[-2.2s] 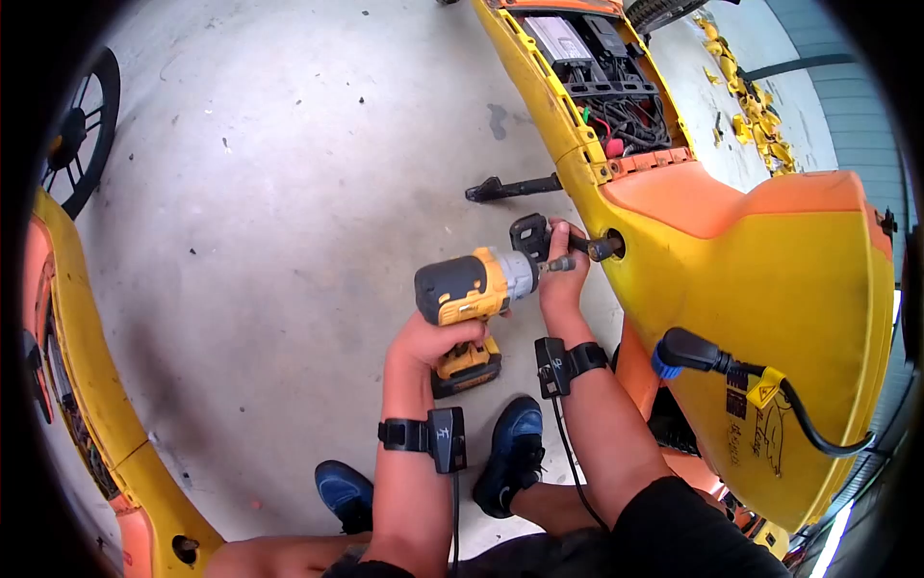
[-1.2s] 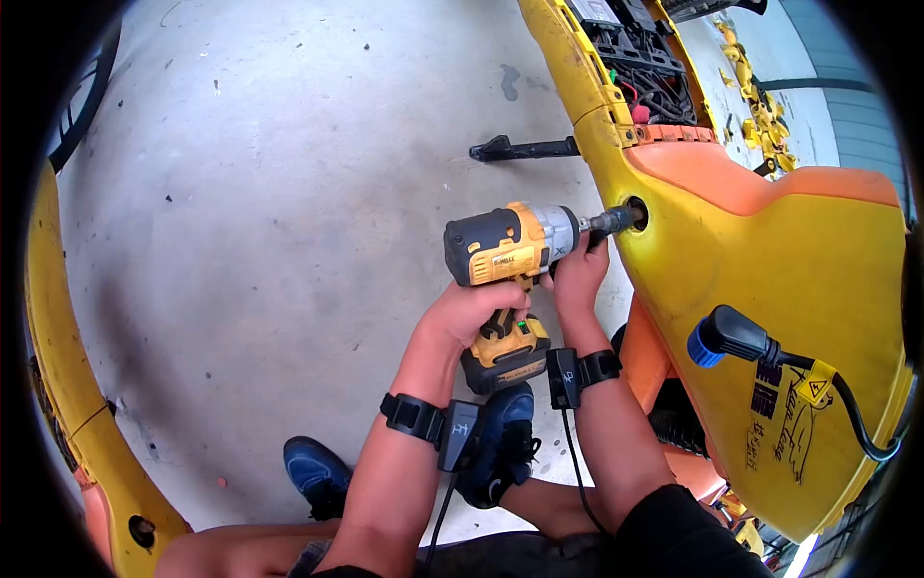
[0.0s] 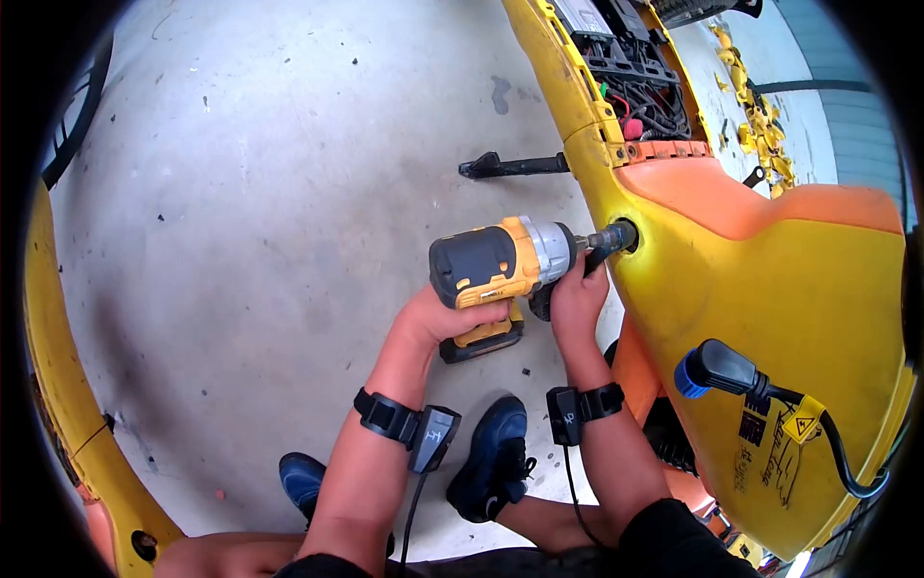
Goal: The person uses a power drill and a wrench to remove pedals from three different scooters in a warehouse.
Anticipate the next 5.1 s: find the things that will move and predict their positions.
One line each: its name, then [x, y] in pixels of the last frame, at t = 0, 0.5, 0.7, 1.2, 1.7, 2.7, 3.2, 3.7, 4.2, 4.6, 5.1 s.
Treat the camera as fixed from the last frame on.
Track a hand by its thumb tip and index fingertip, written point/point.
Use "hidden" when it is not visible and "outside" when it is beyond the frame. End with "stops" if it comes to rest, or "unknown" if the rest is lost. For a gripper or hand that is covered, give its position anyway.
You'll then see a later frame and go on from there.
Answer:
yellow and black cordless impact drill: [494, 270] [521, 269] [492, 288] [489, 282] [493, 291] [509, 296] [507, 289] [511, 286] [504, 278] stops
black pedal with crank arm: [560, 286] [550, 302] [557, 298] [560, 296] [560, 299] [570, 304] [567, 302] [566, 308] stops
left hand: [508, 307]/[514, 275] [527, 316]/[533, 266] [503, 327]/[505, 285] [499, 321]/[498, 275] [500, 332]/[503, 279] [516, 322]/[529, 270] [511, 317]/[526, 271] [518, 313]/[529, 271] [508, 306]/[517, 280] [501, 304]/[515, 273] [511, 305]/[523, 274]
right hand: [575, 241]/[567, 245] [571, 255]/[571, 250] [572, 253]/[567, 258] [578, 252]/[569, 254] [580, 255]/[571, 257] [584, 255]/[573, 259] [584, 254]/[572, 255] [585, 252]/[574, 255] stops

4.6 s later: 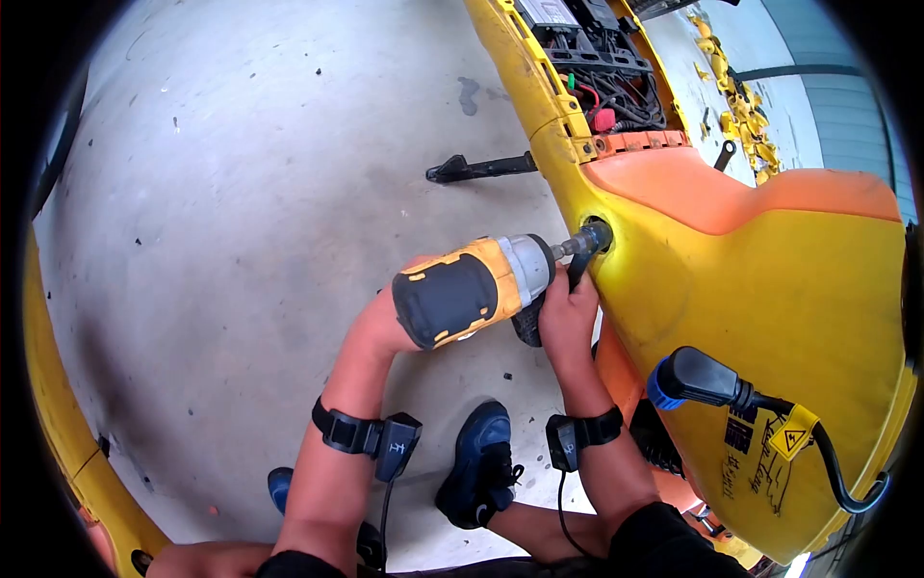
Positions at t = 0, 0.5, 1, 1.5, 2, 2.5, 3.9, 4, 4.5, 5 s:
yellow and black cordless impact drill: [466, 290] [466, 288] [461, 283] [416, 288] [359, 324] [434, 573] [841, 484] [855, 464] [861, 310] [757, 207]
black pedal with crank arm: [537, 315] [536, 314] [535, 307] [530, 294] [509, 236] [509, 236] hidden hidden hidden hidden
left hand: [468, 313]/[479, 281] [476, 314]/[486, 282] [472, 324]/[478, 284] [436, 327]/[430, 275] [379, 369]/[397, 297] outside/[459, 548] [838, 500]/[838, 483] [854, 481]/[856, 455] [839, 287]/[826, 287] [727, 187]/[719, 183]
right hand: [558, 256]/[549, 268] [556, 258]/[547, 265] [557, 256]/[547, 270] [551, 257]/[543, 270] [541, 250]/[546, 277] [539, 425]/[510, 434] [842, 521]/[845, 491] [847, 499]/[852, 468] [864, 320]/[856, 313] [767, 218]/[757, 216]

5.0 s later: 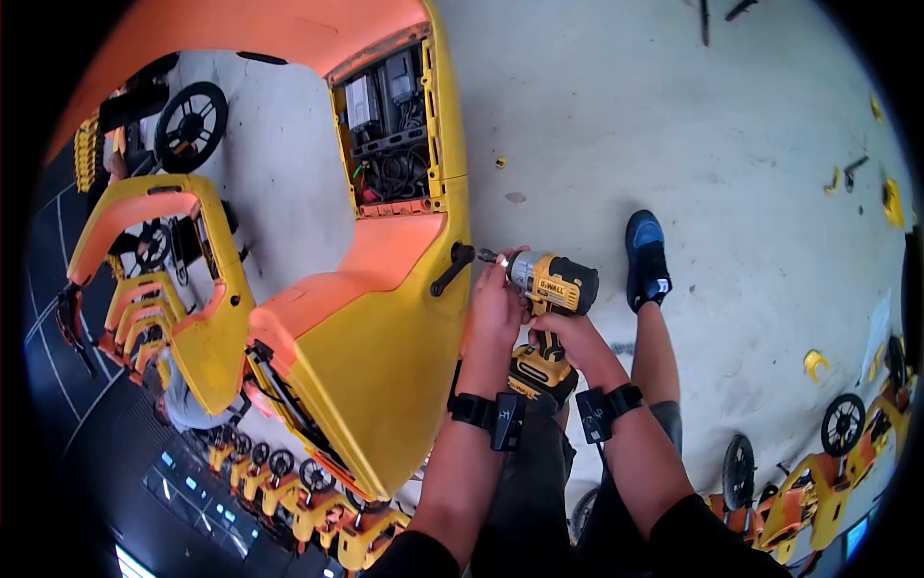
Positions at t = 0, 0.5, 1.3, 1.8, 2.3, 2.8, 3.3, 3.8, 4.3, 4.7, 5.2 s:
yellow and black cordless impact drill: [550, 301] [544, 276] [545, 281] [544, 283] [542, 275] [545, 278] [550, 272] [603, 284] [781, 490] hidden [792, 569]
left hand: [499, 257]/[517, 249] [486, 251]/[501, 242] [456, 264]/[465, 270] [447, 263]/[464, 274] [450, 269]/[464, 280] [448, 272]/[464, 284] [443, 271]/[458, 278] [494, 272]/[513, 275] [705, 392]/[695, 400] [840, 514]/[821, 518] [903, 347]/[903, 333]
right hand: [536, 320]/[529, 308] [537, 293]/[529, 291] [537, 298]/[523, 286] [536, 306]/[519, 294] [535, 300]/[519, 291] [536, 304]/[524, 295] [544, 297]/[525, 286] [598, 309]/[577, 298] [756, 532]/[753, 517] unknown

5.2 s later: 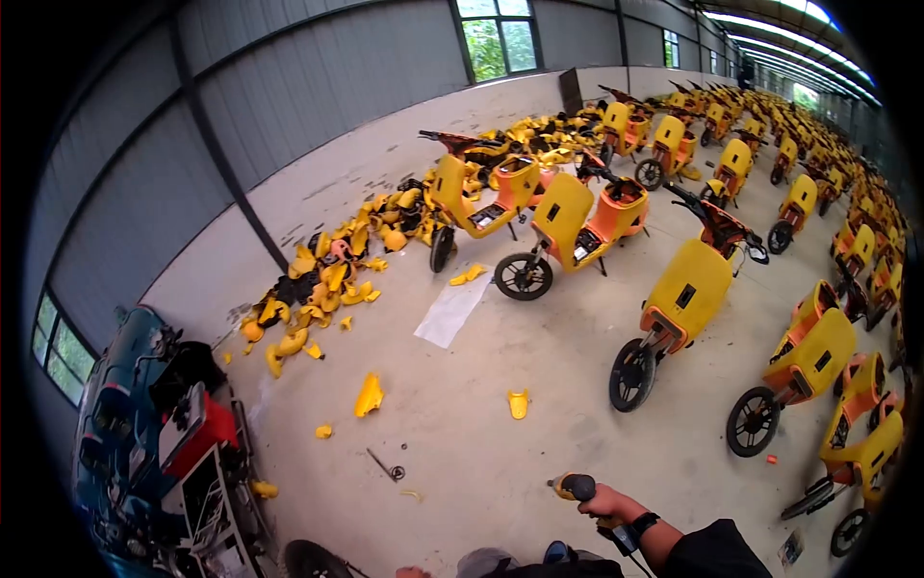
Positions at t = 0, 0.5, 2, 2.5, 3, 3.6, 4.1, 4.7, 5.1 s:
yellow and black cordless impact drill: [577, 491] [613, 501] [488, 248] [496, 217] [533, 183] [539, 224] stops
left hand: [426, 568]/[424, 573] [381, 497]/[385, 500] [401, 251]/[401, 255] [456, 204]/[460, 208] [501, 212]/[499, 215] [522, 209]/[520, 214] stops
right hand: [581, 509]/[585, 508] [606, 513]/[606, 517] [480, 250]/[482, 253] [489, 217]/[490, 220] [527, 182]/[531, 183] [534, 221]/[538, 228] stops

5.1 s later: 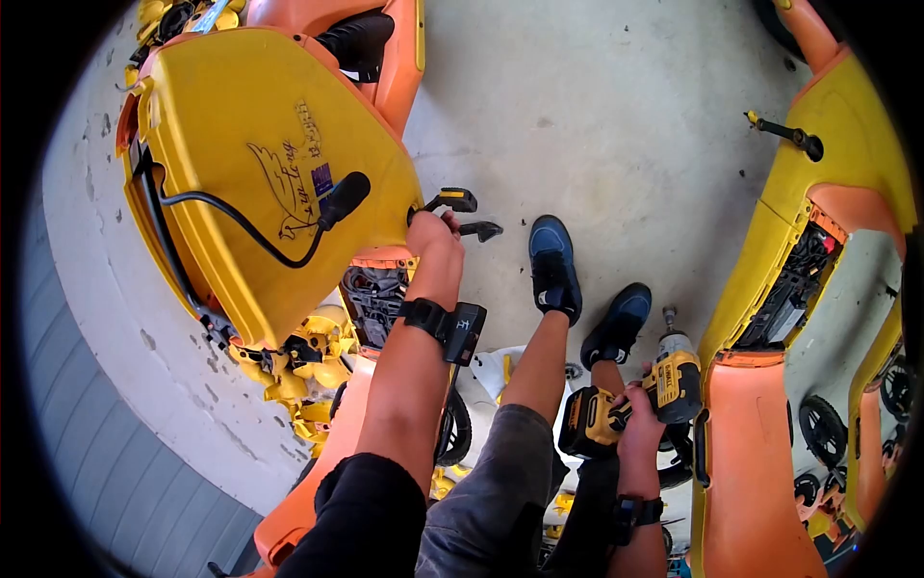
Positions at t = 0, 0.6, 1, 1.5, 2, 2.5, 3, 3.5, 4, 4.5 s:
yellow and black cordless impact drill: [660, 396] [692, 375] [875, 205] hidden hidden hidden hidden [70, 255] hidden hidden
black crank pedal with yellow reflector: [452, 201] [435, 212] stops
left hand: [417, 213]/[439, 209] [502, 271]/[510, 290] [153, 263]/[119, 211] [130, 183]/[161, 189] [130, 188]/[153, 190] [147, 182]/[169, 193] [146, 183]/[161, 181] unknown
right hand: [630, 385]/[647, 362] [653, 371]/[674, 331] [793, 250]/[783, 198] unknown

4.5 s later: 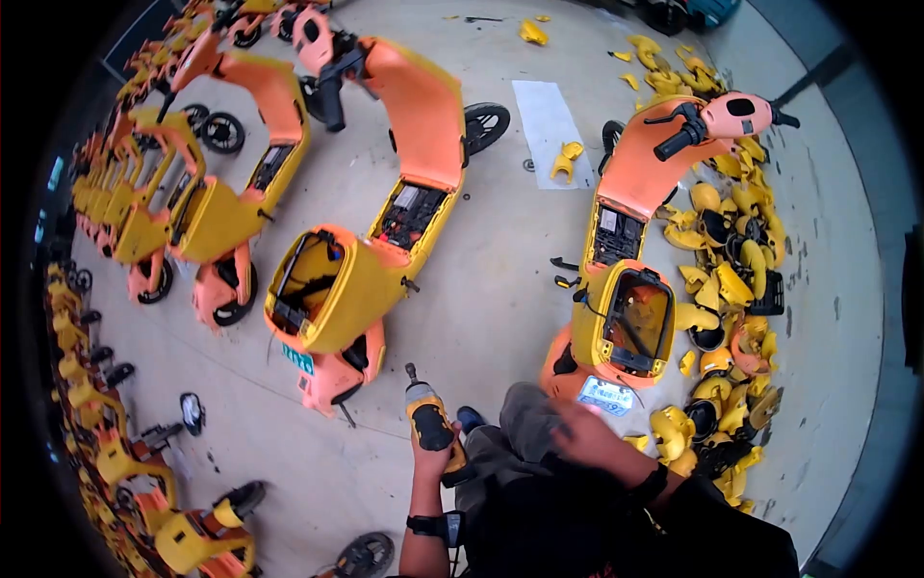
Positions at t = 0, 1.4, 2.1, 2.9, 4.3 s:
yellow and black cordless impact drill: [430, 422] [514, 271] stops
black crank pedal with yellow reflector: [564, 282] [564, 282] [565, 277] [560, 304] [561, 306]
left hand: [459, 424]/[444, 416] [515, 276]/[518, 258] [577, 287]/[575, 278] stops
right hand: [558, 428]/[551, 400] [601, 327]/[622, 334] [597, 342]/[616, 340] [592, 341]/[611, 337] [587, 332]/[607, 329]

